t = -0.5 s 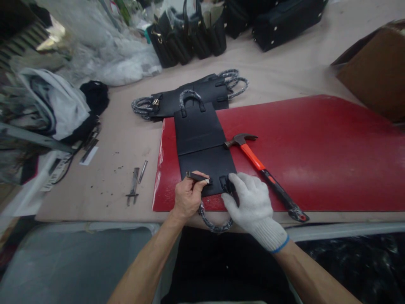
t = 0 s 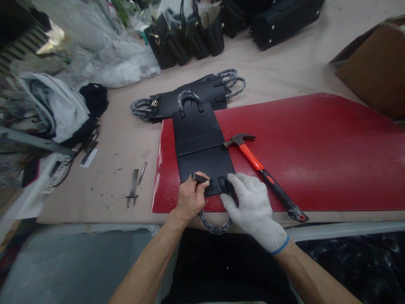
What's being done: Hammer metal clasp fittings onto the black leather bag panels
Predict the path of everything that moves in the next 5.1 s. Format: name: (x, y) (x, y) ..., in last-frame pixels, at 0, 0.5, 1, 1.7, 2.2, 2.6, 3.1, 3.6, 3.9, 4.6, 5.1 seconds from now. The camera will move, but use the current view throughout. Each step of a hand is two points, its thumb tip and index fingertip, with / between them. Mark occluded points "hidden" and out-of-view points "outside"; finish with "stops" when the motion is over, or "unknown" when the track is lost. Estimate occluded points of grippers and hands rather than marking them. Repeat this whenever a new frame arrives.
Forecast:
claw hammer with orange and black handle: (261, 170) (261, 169) (256, 174) (270, 181) (361, 171) (282, 175) (278, 175) stops
flat dark steel chisel punch: (200, 178) (203, 176) (205, 172) (209, 176) (210, 175) (209, 178) (205, 179) (130, 172) (127, 172) (152, 176) (152, 176)
thin round silver hole punch: (142, 173) (142, 173) (142, 173) (142, 173) (142, 173) (142, 173) (142, 173) (142, 173) (142, 173) (143, 166) (181, 172)
left hand: (205, 181)/(208, 179) (206, 180)/(209, 178) (206, 178)/(209, 175) (208, 181)/(212, 180) (210, 182)/(213, 180) (210, 182)/(212, 181) (209, 179)/(210, 178) (137, 173)/(139, 173) (133, 177)/(135, 179) (147, 169)/(144, 172) (182, 172)/(180, 164)
right hand: (225, 192)/(228, 176) (264, 176)/(266, 169) (248, 172)/(243, 173) (263, 187)/(273, 193) (285, 189)/(286, 189) (269, 178)/(279, 190) (219, 191)/(217, 171) stops

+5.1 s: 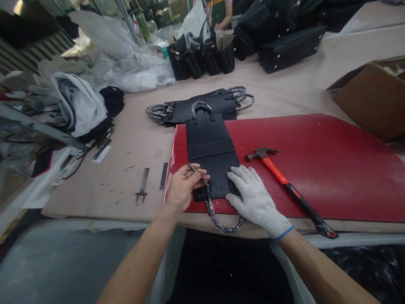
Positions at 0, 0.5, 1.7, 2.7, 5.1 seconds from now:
claw hammer with orange and black handle: (285, 182) (285, 182) (285, 182) (281, 184) (301, 191)
thin round silver hole punch: (197, 172) (210, 176) (216, 182) (221, 181) (151, 177)
left hand: (201, 171)/(195, 165) (214, 175)/(212, 176) (218, 184)/(222, 183) (220, 184)/(224, 185) (157, 189)/(157, 187)
right hand: (229, 193)/(228, 175) (229, 193)/(228, 175) (262, 178)/(264, 166) (267, 188)/(274, 193) (238, 206)/(241, 185)

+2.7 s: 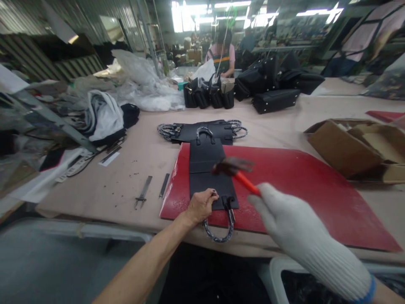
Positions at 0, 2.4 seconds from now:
claw hammer with orange and black handle: (259, 193) (278, 207)
thin round silver hole punch: (215, 193) (154, 184)
left hand: (214, 195)/(217, 197) (158, 194)/(157, 193)
right hand: (250, 196)/(255, 201) (228, 217)/(232, 199)

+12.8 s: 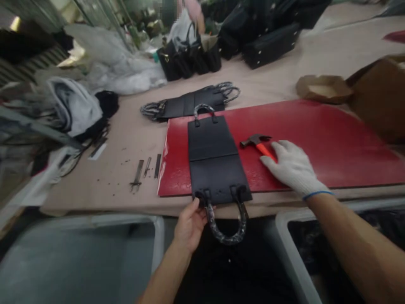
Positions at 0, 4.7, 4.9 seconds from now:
black leather bag panel with metal clasp: (191, 102) (184, 101) (201, 130)
left hand: (196, 200)/(201, 201) (147, 115)/(146, 118) (181, 174)/(188, 168)
right hand: (259, 155)/(268, 145) (240, 169)/(241, 153) (238, 169)/(240, 156)

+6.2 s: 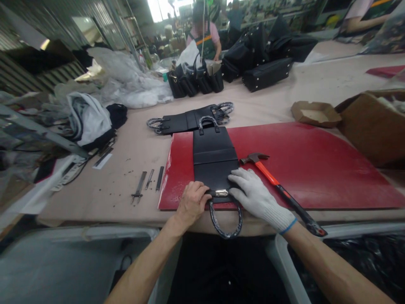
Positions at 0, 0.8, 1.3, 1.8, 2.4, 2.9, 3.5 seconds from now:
two-pronged metal punch: (139, 187) (139, 187) (141, 186) (145, 179) (162, 187) (188, 191) (188, 191)
left hand: (209, 194)/(210, 191) (165, 181)/(167, 180) (146, 191)/(140, 192) (156, 183)/(153, 180) (174, 191)/(174, 185) (198, 193)/(199, 188) (199, 192)/(200, 188)
right hand: (232, 189)/(228, 179) (220, 186)/(216, 185) stops

